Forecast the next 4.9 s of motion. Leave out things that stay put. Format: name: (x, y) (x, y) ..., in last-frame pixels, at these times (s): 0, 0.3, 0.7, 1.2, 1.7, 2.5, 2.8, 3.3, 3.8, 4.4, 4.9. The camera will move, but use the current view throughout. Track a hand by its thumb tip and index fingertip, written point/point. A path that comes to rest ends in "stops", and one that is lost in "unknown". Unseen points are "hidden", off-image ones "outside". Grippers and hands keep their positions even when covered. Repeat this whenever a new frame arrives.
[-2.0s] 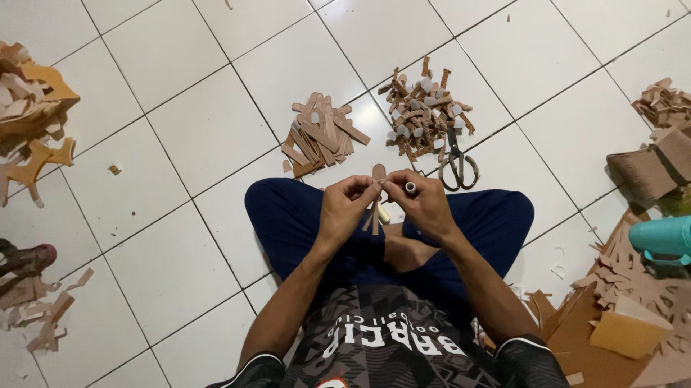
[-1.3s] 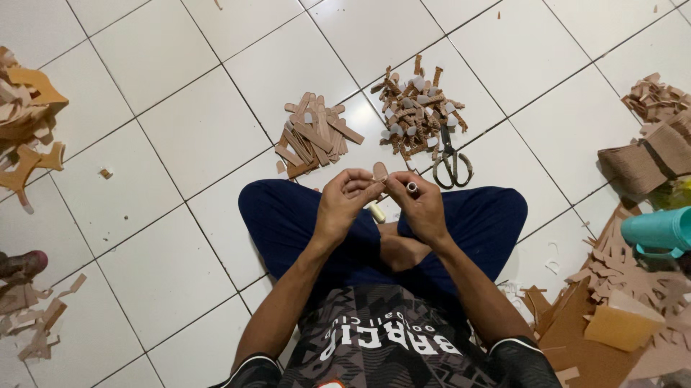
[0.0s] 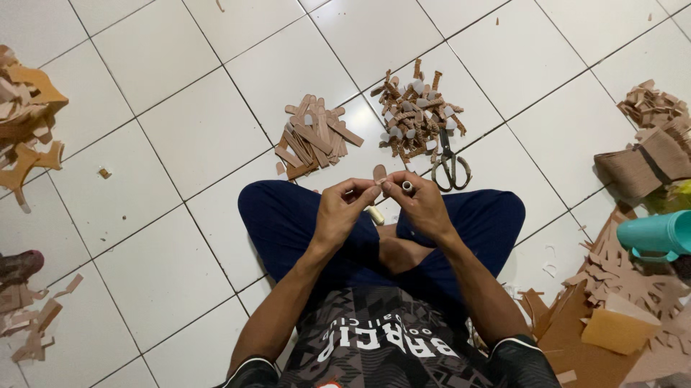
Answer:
small thread spool: (407, 186) (408, 190) (405, 184) (402, 180) (402, 176) (404, 185) (392, 198) (407, 189) (407, 185) (407, 191) (409, 184)
left hand: (375, 191)/(378, 188) (375, 189)/(375, 184) (367, 185)/(367, 178) (373, 180)/(375, 176) (371, 183)/(374, 177) (372, 178)/(370, 171) (368, 184)/(371, 187) (374, 184)/(376, 176) (374, 187)/(376, 181) (371, 186)/(370, 178) (365, 187)/(364, 179)
right hand: (385, 185)/(382, 184) (383, 188)/(383, 184) (383, 181)/(381, 176) (382, 179)/(376, 179) (384, 167)/(374, 175) (379, 180)/(379, 174) (374, 186)/(378, 178) (384, 178)/(379, 174) (384, 173)/(375, 178) (380, 185)/(378, 179) (387, 178)/(388, 176)

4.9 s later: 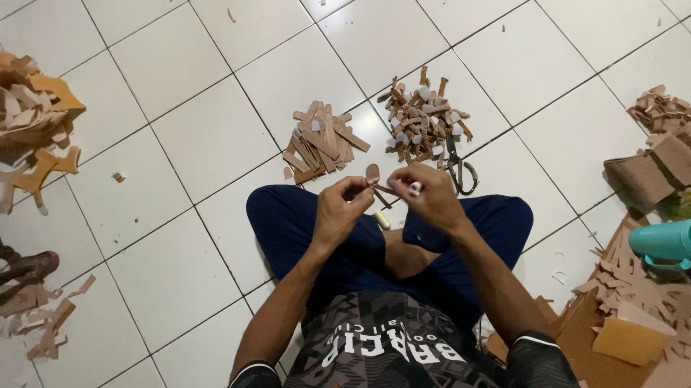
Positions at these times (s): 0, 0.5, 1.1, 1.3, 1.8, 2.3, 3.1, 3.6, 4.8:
small thread spool: (415, 189) (409, 187) (409, 182) (411, 179) (393, 199) (404, 189) (401, 192) (401, 188) (438, 169)
left hand: (371, 192)/(370, 184) (373, 188)/(374, 184) (382, 184)/(384, 180) (378, 188)/(381, 183) (375, 187)/(374, 184) (372, 187)/(369, 185) (373, 184)/(378, 178) (377, 190)/(375, 183) (369, 190)/(369, 189)
right hand: (393, 183)/(394, 181) (390, 187)/(389, 179) (391, 180)/(386, 179) (387, 183)/(385, 175) (383, 190)/(381, 180) (384, 188)/(383, 184) (382, 188)/(381, 184) (382, 185)/(380, 185) (419, 150)/(412, 151)

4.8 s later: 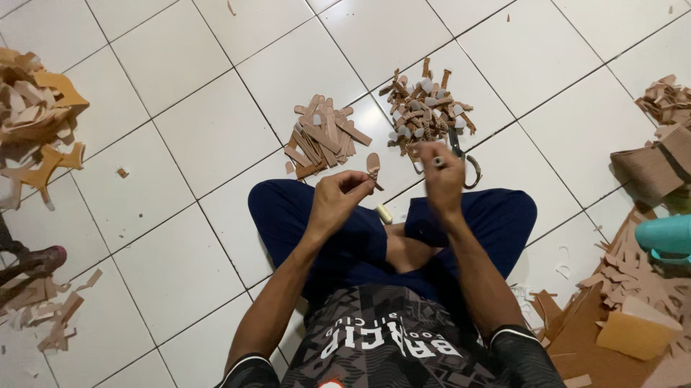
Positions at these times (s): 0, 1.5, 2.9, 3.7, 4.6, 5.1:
small thread spool: (439, 163) (396, 195) (398, 183) (403, 183) (398, 199) (406, 190)
left hand: (370, 184)/(370, 182) (373, 181)/(377, 185) (374, 179)/(368, 172) (370, 175)/(372, 172) (377, 183)/(379, 188) (374, 179)/(372, 163)
right hand: (421, 143)/(413, 145) (377, 190)/(387, 178) (378, 179)/(376, 181) (378, 174)/(372, 168) (380, 188)/(387, 180) (383, 181)/(380, 176)

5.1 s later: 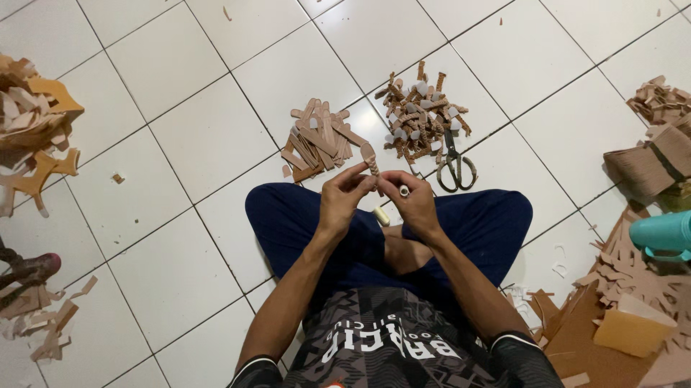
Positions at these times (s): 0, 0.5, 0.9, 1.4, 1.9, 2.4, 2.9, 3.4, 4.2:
small thread spool: (404, 192) (403, 190) (401, 192) (404, 184) (403, 179) (402, 184) (390, 198) (400, 189) (402, 186)
left hand: (372, 181)/(369, 166) (375, 183)/(375, 176) (369, 184)/(368, 178) (377, 182)/(379, 178) (374, 181)/(375, 178) (369, 176)/(371, 174) (370, 181)/(375, 187) (370, 176)/(370, 168) (371, 181)/(369, 175)
right hand: (381, 183)/(378, 179) (379, 181)/(378, 179) (378, 184)/(380, 177) (382, 175)/(378, 179) (384, 164)/(377, 160) (377, 178)/(376, 176) (372, 193)/(383, 181) (377, 179)/(376, 175) (381, 179)/(383, 172)

